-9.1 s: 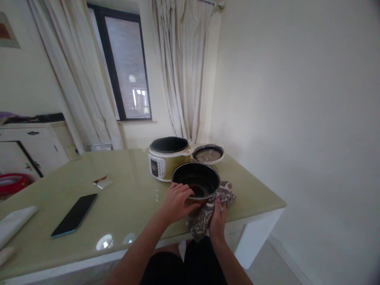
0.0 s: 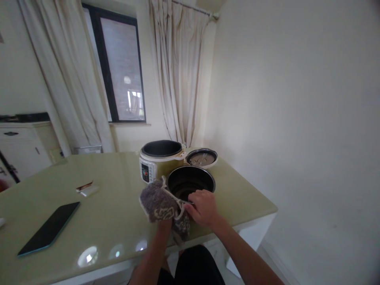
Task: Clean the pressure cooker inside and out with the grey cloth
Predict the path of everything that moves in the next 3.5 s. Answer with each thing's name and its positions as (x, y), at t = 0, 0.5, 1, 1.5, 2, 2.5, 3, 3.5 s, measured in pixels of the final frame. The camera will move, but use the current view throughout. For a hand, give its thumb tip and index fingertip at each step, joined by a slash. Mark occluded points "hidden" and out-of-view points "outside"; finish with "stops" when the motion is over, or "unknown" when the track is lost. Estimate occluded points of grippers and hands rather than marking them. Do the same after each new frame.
grey patterned cloth: hidden (172, 217) (177, 223) (188, 226) (190, 226) (174, 222) (173, 223) (188, 223)
right hand: (181, 203)/(191, 205) (200, 189)/(204, 200) (204, 185)/(207, 197) (199, 194)/(203, 202) (201, 194)/(202, 203) (204, 187)/(205, 198) (204, 185)/(210, 195) (200, 189)/(205, 201)

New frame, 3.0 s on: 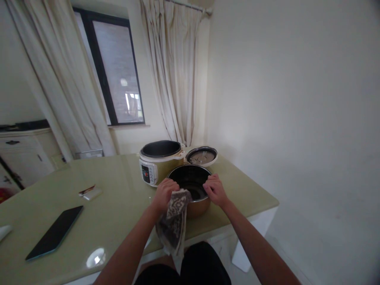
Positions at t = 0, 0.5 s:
grey patterned cloth: (175, 222) (189, 221)
left hand: (178, 189)/(175, 196) (187, 195)/(182, 201)
right hand: (204, 182)/(210, 192) (200, 187)/(205, 198)

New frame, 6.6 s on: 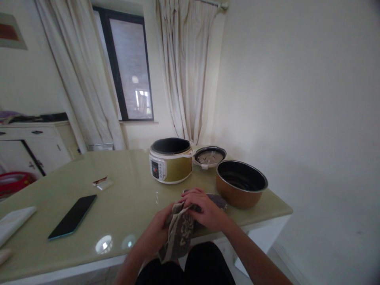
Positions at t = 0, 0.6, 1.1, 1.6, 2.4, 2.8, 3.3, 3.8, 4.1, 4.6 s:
grey patterned cloth: (183, 226) (180, 218) (181, 224) (169, 199) (174, 205) (172, 205) (190, 202) (189, 203) (191, 209) (159, 153)
white and gold pressure cooker body: (171, 161) (171, 161) (171, 161) (171, 161) (171, 161) (171, 161) (171, 161) (169, 164) (165, 173) (173, 184)
left hand: (181, 223)/(187, 208) (166, 209)/(167, 202) (174, 215)/(176, 199) (144, 181)/(143, 178) unknown
right hand: (184, 211)/(184, 211) (193, 221)/(194, 218) (172, 213)/(174, 198) (195, 214)/(189, 199) (200, 193)/(199, 181) (184, 201)/(184, 198) (197, 196)/(204, 182) (199, 200)/(202, 184) (200, 199)/(201, 184) (186, 100)/(186, 90)

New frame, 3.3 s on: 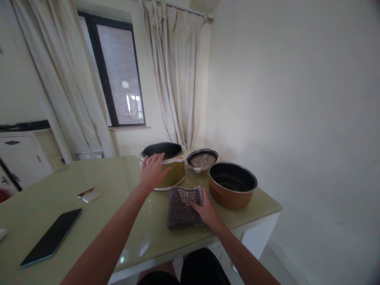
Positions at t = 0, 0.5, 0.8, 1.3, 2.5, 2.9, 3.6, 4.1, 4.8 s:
grey patterned cloth: (183, 208) (183, 209) (185, 216) (148, 160) hidden (169, 165) (166, 166) (170, 172) (178, 184)
white and gold pressure cooker body: (163, 166) (161, 170) (157, 179) (164, 191) (160, 190) (161, 190) (165, 191) stops
left hand: (168, 167)/(165, 156) (173, 168)/(165, 165) (177, 177)/(167, 175) (178, 183)/(173, 182) (173, 179)/(168, 187) (174, 181)/(168, 187) (171, 186)/(164, 190) (170, 184)/(164, 188) (157, 182)/(158, 168)
right hand: (190, 202)/(197, 186) (192, 205)/(195, 188) (193, 205)/(194, 189) (174, 106)/(174, 97) unknown

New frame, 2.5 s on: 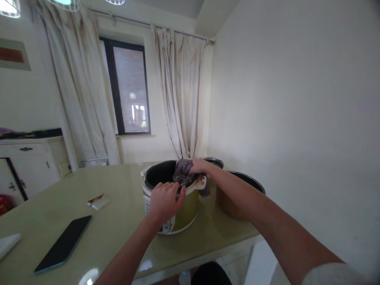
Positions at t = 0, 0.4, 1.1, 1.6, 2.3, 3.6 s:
grey patterned cloth: hidden (178, 173) (174, 174) (178, 180) (188, 191) (175, 193)
left hand: (184, 187)/(178, 194) (184, 189)/(178, 194) (182, 193)/(174, 198) (181, 191)/(174, 196) (169, 188)/(169, 175) (150, 183)/(160, 181)

